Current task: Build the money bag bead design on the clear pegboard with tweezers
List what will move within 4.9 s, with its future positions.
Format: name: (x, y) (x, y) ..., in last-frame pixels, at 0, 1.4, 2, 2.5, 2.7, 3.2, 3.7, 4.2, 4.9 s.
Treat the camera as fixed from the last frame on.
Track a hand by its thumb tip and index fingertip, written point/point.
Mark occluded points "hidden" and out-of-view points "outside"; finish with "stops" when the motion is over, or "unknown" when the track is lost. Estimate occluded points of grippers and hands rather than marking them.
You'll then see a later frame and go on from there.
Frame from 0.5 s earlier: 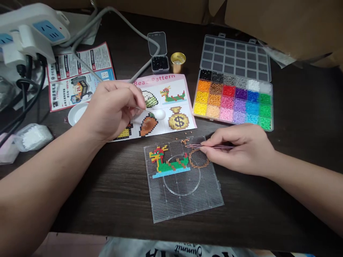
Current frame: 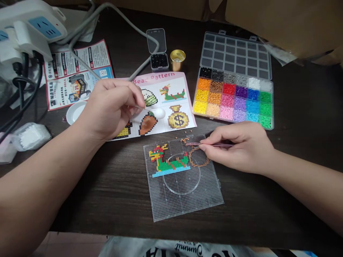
left hand: (135, 106)/(143, 106) (135, 104)/(141, 105) (135, 106)/(142, 112) (135, 105)/(141, 108) (135, 106)/(142, 106) (135, 106)/(143, 106) (134, 106)/(142, 105) (135, 107)/(143, 105) (138, 109)/(140, 116)
right hand: (201, 148)/(203, 151) (205, 147)/(207, 149) (204, 143)/(205, 144) (205, 142)/(205, 145) (205, 142)/(206, 146) (205, 143)/(205, 146) (204, 143)/(205, 147) stops

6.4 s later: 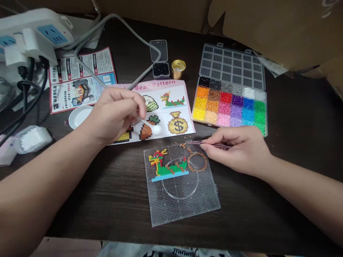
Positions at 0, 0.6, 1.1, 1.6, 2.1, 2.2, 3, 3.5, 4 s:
left hand: (139, 115)/(144, 116) (145, 117)/(157, 120) (148, 122)/(165, 125) (148, 122)/(164, 124) (151, 121)/(163, 128) (150, 120)/(162, 127) (146, 119)/(159, 123) (148, 120)/(161, 124) (148, 120)/(161, 125)
right hand: (203, 147)/(204, 150) (203, 146)/(203, 151) (203, 145)/(205, 151) (205, 146)/(208, 152) (206, 149)/(209, 153) (206, 150)/(209, 154) (207, 142)/(207, 145) (205, 140)/(204, 143) (204, 141)/(203, 143)

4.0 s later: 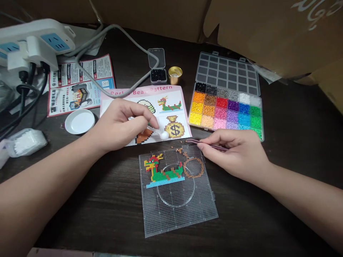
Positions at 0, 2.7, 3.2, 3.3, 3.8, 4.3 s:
right hand: (201, 147)/(200, 148) (204, 156)/(205, 160) (203, 156)/(205, 161) (203, 156)/(205, 161) (198, 148)/(197, 149) (197, 148)/(196, 150)

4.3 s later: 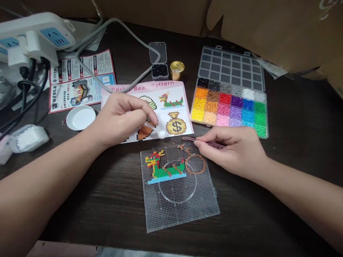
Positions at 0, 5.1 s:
right hand: (199, 144)/(198, 146) (308, 202)/(307, 185)

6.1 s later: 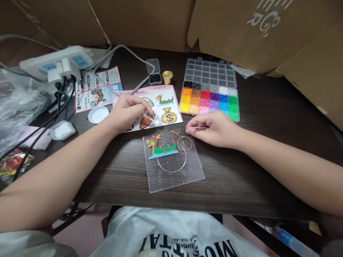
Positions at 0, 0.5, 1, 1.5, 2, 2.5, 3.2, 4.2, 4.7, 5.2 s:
right hand: (190, 134)/(190, 136) (186, 134)/(183, 135) (201, 126)/(195, 130) (198, 134)/(193, 134) (198, 134)/(189, 134) (197, 134)/(189, 134) (193, 136)/(186, 136) (193, 134)/(185, 134) stops

